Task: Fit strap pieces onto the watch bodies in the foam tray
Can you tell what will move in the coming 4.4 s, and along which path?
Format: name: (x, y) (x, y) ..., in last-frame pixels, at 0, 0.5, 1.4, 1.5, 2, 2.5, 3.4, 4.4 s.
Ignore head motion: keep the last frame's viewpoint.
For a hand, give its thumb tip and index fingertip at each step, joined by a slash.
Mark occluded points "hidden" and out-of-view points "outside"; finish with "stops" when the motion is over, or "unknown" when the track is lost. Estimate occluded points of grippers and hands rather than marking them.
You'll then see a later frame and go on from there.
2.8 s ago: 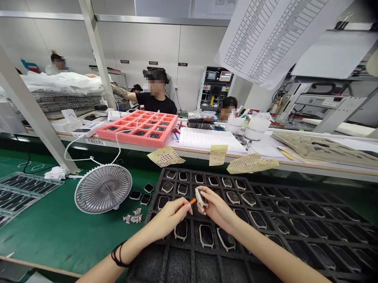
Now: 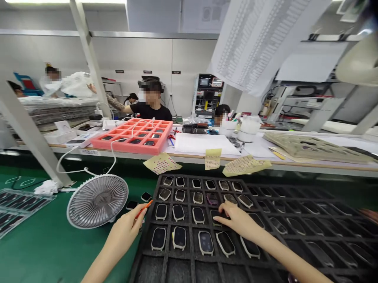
orange stick tool: (141, 211) (196, 218) (198, 217) (197, 217) (190, 214) (133, 220) (212, 221) (213, 221)
silver smartwatch body: (217, 218) (211, 208) (210, 210) (208, 209) (202, 216) (215, 215) (218, 215) (218, 215)
silver smartwatch body: (240, 221) (240, 221) (240, 221) (240, 221) (240, 221) (238, 219) (235, 215) (227, 216)
left hand: (146, 211)/(149, 208) (196, 216)/(197, 229) (202, 215)/(201, 231) (201, 216)/(201, 231) (203, 212)/(197, 226) (141, 219)/(133, 231) (217, 218)/(215, 233) (218, 219)/(216, 235)
right hand: (216, 218)/(221, 217) (209, 202)/(207, 201) (204, 196)/(206, 206) (203, 196)/(205, 207) (200, 204)/(197, 200) (216, 209)/(214, 207) (232, 205)/(228, 204) (221, 200)/(222, 210)

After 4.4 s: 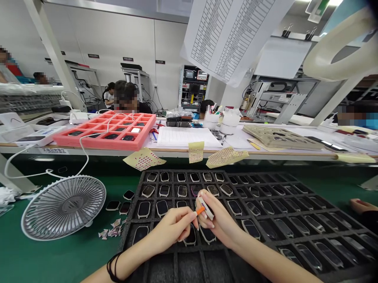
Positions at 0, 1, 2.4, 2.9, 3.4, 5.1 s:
orange stick tool: (193, 215) (192, 215) hidden hidden (175, 213) hidden
silver smartwatch body: (206, 208) (205, 210) (219, 207) stops
silver smartwatch body: (234, 207) (234, 207) hidden (236, 200) (212, 203) (212, 208)
right hand: (200, 193)/(202, 203) (201, 194)/(202, 204) (221, 198)/(221, 199) (229, 200)/(236, 199) (208, 192)/(206, 196) (199, 194)/(203, 206)

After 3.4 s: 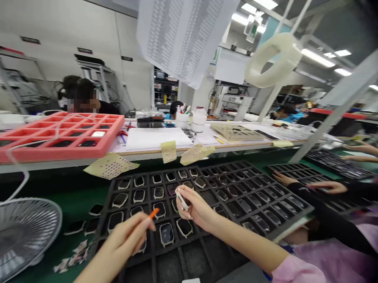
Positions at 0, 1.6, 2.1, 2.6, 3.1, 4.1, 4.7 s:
orange stick tool: (146, 219) hidden hidden hidden (133, 210) stops
silver smartwatch body: (182, 200) (180, 205) (184, 197) (205, 198) (205, 202) stops
stack of smartwatch bodies: hidden hidden hidden hidden hidden (114, 253) (141, 247)
right hand: (179, 190)/(179, 195) (171, 194)/(176, 205) (182, 186)/(182, 190) (202, 194)/(203, 195) (202, 205)/(201, 202) (195, 236)/(188, 231) (190, 234)/(183, 233)

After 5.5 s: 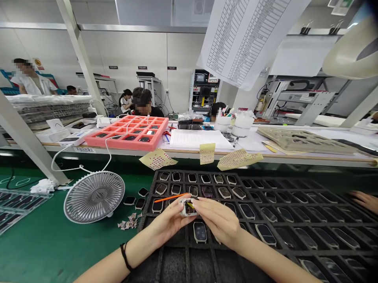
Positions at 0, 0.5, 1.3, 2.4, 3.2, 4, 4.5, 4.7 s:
stack of smartwatch bodies: (189, 208) (187, 206) (198, 206) (220, 227) (211, 210) (167, 215) (169, 213) (170, 211)
left hand: (183, 203)/(188, 195) (186, 201)/(191, 201) (205, 214)/(205, 201) (219, 236)/(222, 226) (212, 219)/(214, 201) (130, 229)/(133, 226) (131, 221)/(134, 224) (134, 214)/(137, 217)
right hand: (203, 215)/(193, 208) (197, 221)/(190, 205) (214, 216)/(209, 196) (247, 218)/(238, 205) (220, 205)/(211, 193) (165, 204)/(156, 208) (168, 202)/(158, 206) (169, 199)/(160, 203)

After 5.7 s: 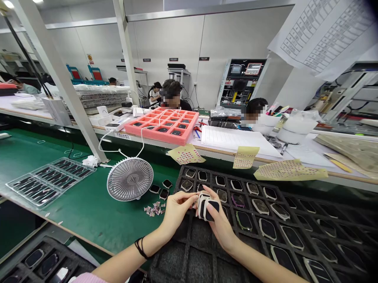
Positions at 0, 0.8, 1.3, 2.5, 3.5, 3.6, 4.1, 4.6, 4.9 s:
stack of smartwatch bodies: (207, 208) (209, 211) (210, 205) (211, 211) (216, 209) (218, 205) (214, 208) (205, 213) (203, 212)
small strap piece: hidden hidden (161, 210) (198, 208) (207, 203) (209, 199) hidden hidden hidden
left hand: (199, 197)/(199, 195) (199, 204)/(204, 209) (160, 209)/(160, 209) (200, 203)/(195, 206) (210, 197)/(208, 203) (208, 197)/(212, 201) (210, 247)/(210, 202) (193, 238)/(202, 209) (162, 205)/(165, 206)
right hand: (207, 203)/(205, 188) (212, 198)/(200, 189) (211, 192)/(202, 187) (215, 200)/(207, 189) (220, 196)/(212, 189) (223, 193)/(213, 188) (216, 196)/(206, 189) (204, 200)/(198, 193) (203, 198)/(196, 196)

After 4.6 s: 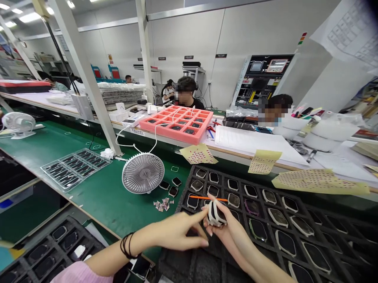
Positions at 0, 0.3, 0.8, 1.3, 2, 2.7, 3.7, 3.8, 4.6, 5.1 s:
stack of smartwatch bodies: (216, 214) (214, 212) (213, 213) (213, 216) (216, 217) (217, 214) (217, 212) (216, 212) (215, 212) (228, 211)
small strap piece: hidden hidden (174, 197) (200, 206) (208, 206) (209, 207) hidden hidden hidden hidden
small strap piece: hidden hidden hidden hidden hidden hidden hidden hidden (201, 200) (226, 200)
left hand: (203, 237)/(213, 209) (171, 201)/(174, 202) (175, 201)/(179, 203) (200, 199)/(190, 199) (210, 202)/(195, 205) (212, 203)/(204, 205) (183, 202)/(190, 198) (170, 199)/(174, 199) (199, 199)/(199, 199) (228, 202)/(228, 202)
right hand: (217, 201)/(209, 193) (215, 198)/(207, 196) (215, 198)/(202, 195) (216, 203)/(203, 194) (220, 205)/(209, 193) (221, 203)/(210, 192) (216, 199)/(210, 199) (217, 198)/(210, 198) (218, 200)/(211, 193) (230, 199)/(223, 190)

